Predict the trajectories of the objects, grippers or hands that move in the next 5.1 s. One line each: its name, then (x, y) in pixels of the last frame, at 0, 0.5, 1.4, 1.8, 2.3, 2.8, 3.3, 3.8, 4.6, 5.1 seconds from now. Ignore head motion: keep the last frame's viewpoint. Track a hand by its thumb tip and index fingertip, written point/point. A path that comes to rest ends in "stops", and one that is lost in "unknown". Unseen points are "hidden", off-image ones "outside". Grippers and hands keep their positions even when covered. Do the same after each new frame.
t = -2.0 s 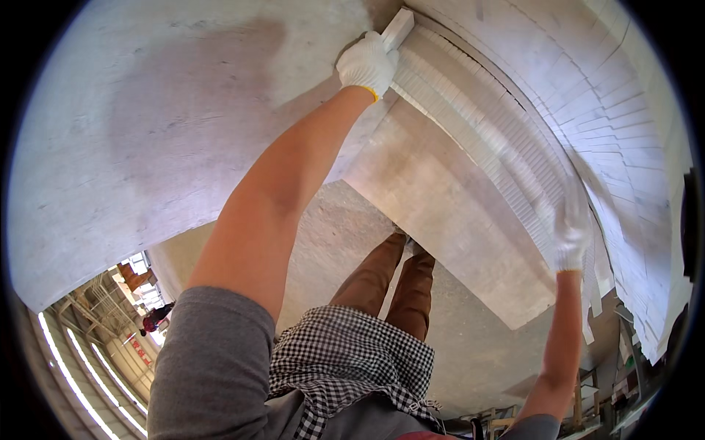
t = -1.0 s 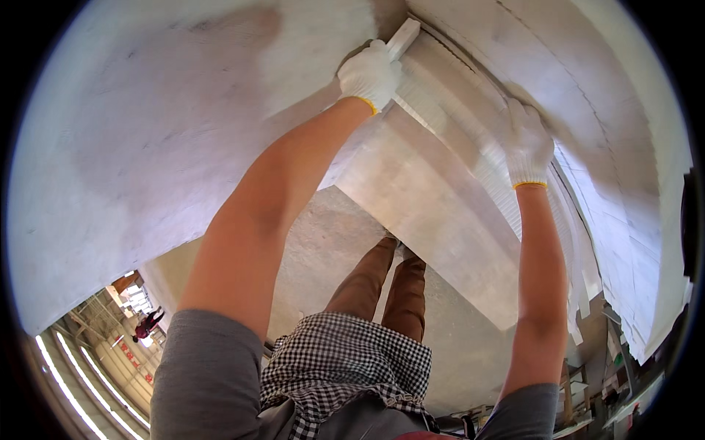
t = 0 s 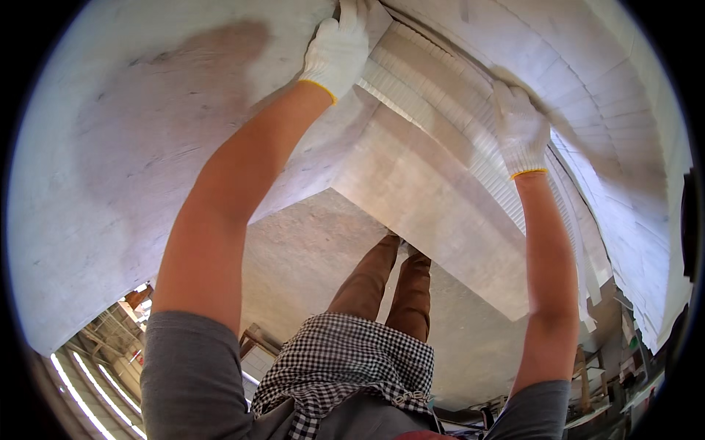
small white marble slab: (372, 24) (368, 24) (356, 40) stops
long thin white strip: (554, 170) (554, 174) (557, 177) (565, 181) (568, 172) (561, 149) (533, 125) stops
left hand: (360, 37)/(361, 6) (363, 57)/(371, 41) (451, 47)/(452, 60) (455, 59)/(450, 58) (449, 61)/(445, 61) (453, 100)/(462, 76) (459, 100)/(457, 83) (402, 120)/(403, 81) (370, 92)/(375, 76) (367, 95)/(376, 66)
right hand: (506, 105)/(499, 90) (506, 105)/(500, 91) (516, 164)/(528, 149) (589, 259)/(580, 254) (583, 250)/(595, 241) (578, 245)/(590, 228) (579, 241)/(592, 228) (546, 265)/(558, 246) (557, 258)/(568, 238) (554, 251)/(565, 237)

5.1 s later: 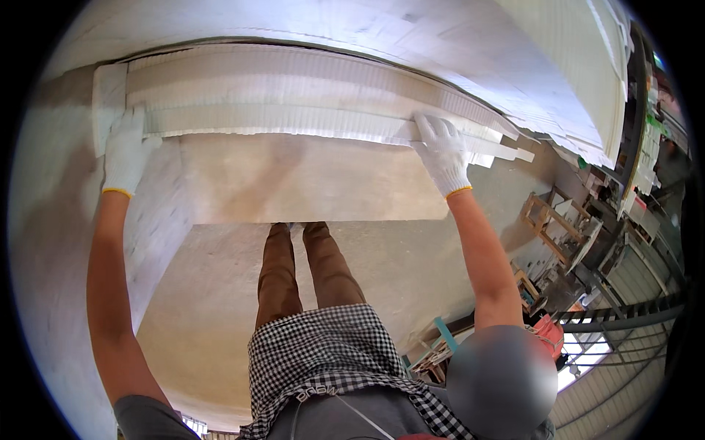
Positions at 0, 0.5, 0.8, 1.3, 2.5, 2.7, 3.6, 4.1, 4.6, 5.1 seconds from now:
left hand: (149, 134)/(141, 106) (152, 129)/(149, 103) (151, 128)/(150, 100) (145, 118)/(135, 100) (127, 151)/(112, 155) (133, 146)/(141, 158) (126, 130)/(142, 139) (134, 138)/(145, 145) (272, 260)/(266, 262) (277, 283)/(270, 281)
right hand: (416, 137)/(418, 117) (417, 138)/(417, 114) (419, 139)/(420, 113) (416, 133)/(417, 107) (172, 77)/(172, 58) (172, 76)/(170, 58) (173, 76)/(170, 60) (230, 139)/(216, 118) (319, 287)/(318, 281) (353, 287)/(351, 277)

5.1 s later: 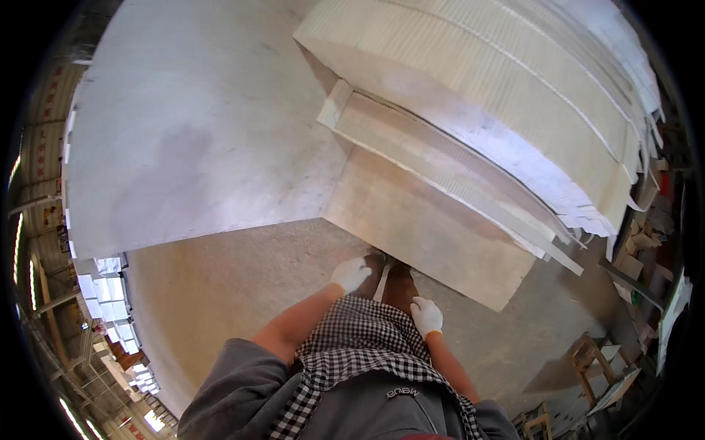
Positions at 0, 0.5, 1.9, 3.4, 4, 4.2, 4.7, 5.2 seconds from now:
left hand: (369, 268)/(363, 268) (330, 274)/(324, 272) (332, 247)/(330, 245) (370, 97)/(368, 96) (370, 113)/(373, 114) (368, 155)/(370, 160) (352, 246)/(350, 247) (411, 299)/(406, 291)
right hand: (415, 303)/(416, 299) (451, 335)/(450, 330) (444, 300)/(442, 297) (456, 139)/(451, 140) (450, 210)/(446, 202) (437, 290)/(435, 286) (429, 330)/(433, 324) (421, 398)/(427, 395)

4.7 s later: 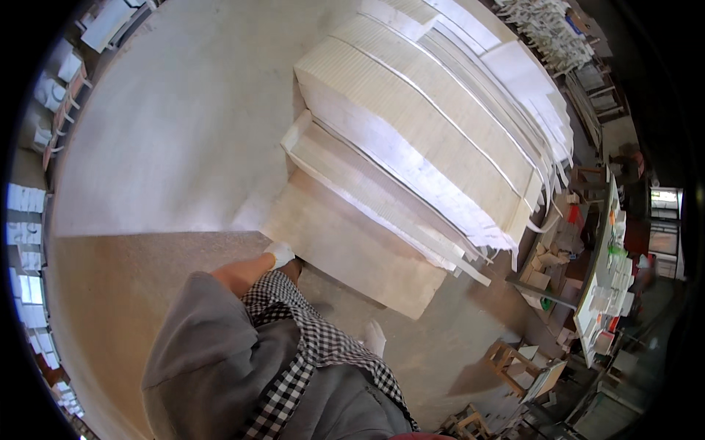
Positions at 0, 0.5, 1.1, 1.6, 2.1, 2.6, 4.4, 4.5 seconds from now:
left hand: (295, 257)/(291, 257) (346, 304)/(340, 297) (411, 330)/(406, 323) (492, 382)/(488, 381) (524, 355)/(521, 356) (572, 348)/(568, 341) (590, 326)/(585, 323) (590, 327)/(585, 322)
right hand: (366, 328)/(367, 324) (358, 400)/(363, 396) (368, 418)/(369, 416) (432, 414)/(431, 413) (501, 393)/(499, 393) (559, 369)/(558, 365) (584, 329)/(580, 327) (584, 329)/(581, 327)

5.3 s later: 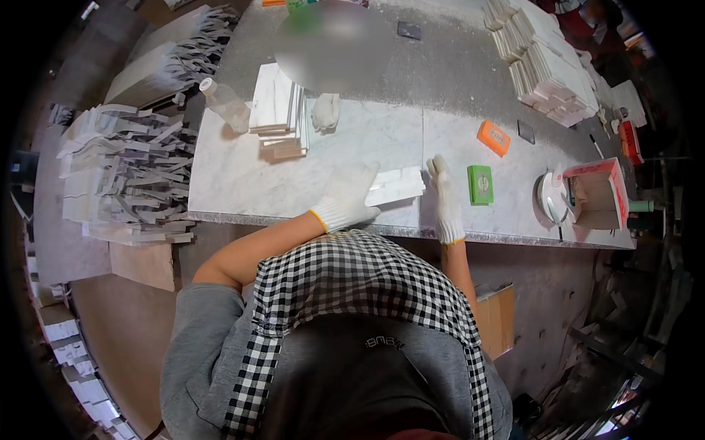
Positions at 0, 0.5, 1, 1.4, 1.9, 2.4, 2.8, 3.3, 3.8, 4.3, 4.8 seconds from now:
left hand: (376, 213)/(372, 168) (364, 216)/(345, 168) (364, 215)/(350, 171) (386, 212)/(387, 162) (379, 186)/(375, 154) (333, 178)/(335, 171) (342, 171)/(342, 165) (351, 188)/(347, 166) (354, 193)/(351, 167) (361, 194)/(357, 164) (364, 196)/(361, 170)
right hand: (446, 169)/(439, 159) (433, 167)/(415, 154) (424, 169)/(420, 156) (427, 189)/(433, 169) (446, 184)/(440, 176) (443, 182)/(441, 174) (447, 182)/(445, 173) (440, 181)/(444, 172) (425, 183)/(438, 173) (428, 185)/(434, 176) (430, 189)/(435, 179)

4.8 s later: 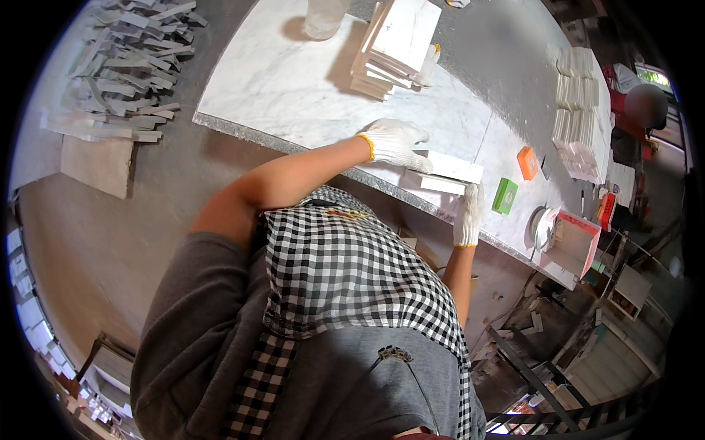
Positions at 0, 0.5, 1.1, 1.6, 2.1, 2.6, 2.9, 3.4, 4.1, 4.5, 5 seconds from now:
small stack of white marble tiles: (449, 173) (454, 175) (451, 181) (269, 228) (167, 290) (126, 295) (103, 309) (71, 284) (45, 239) (35, 212) (32, 171)
left hand: (428, 171)/(422, 138) (440, 195)/(446, 148) (429, 178)/(433, 163) (279, 232)/(264, 209) (183, 285)/(170, 282) (139, 295)/(136, 299) (113, 305)/(114, 312) (80, 287)/(77, 288) (50, 245)/(47, 244) (39, 218)/(37, 217) (38, 175)/(36, 172)
right hand: (472, 184)/(473, 174) (471, 180)/(463, 168) (477, 180)/(466, 170) (364, 185)/(358, 167) (190, 246)/(188, 230) (117, 251)/(121, 243) (85, 256)/(87, 248) (70, 243)/(74, 237) (50, 193)/(54, 189) (36, 151)/(39, 141) unknown

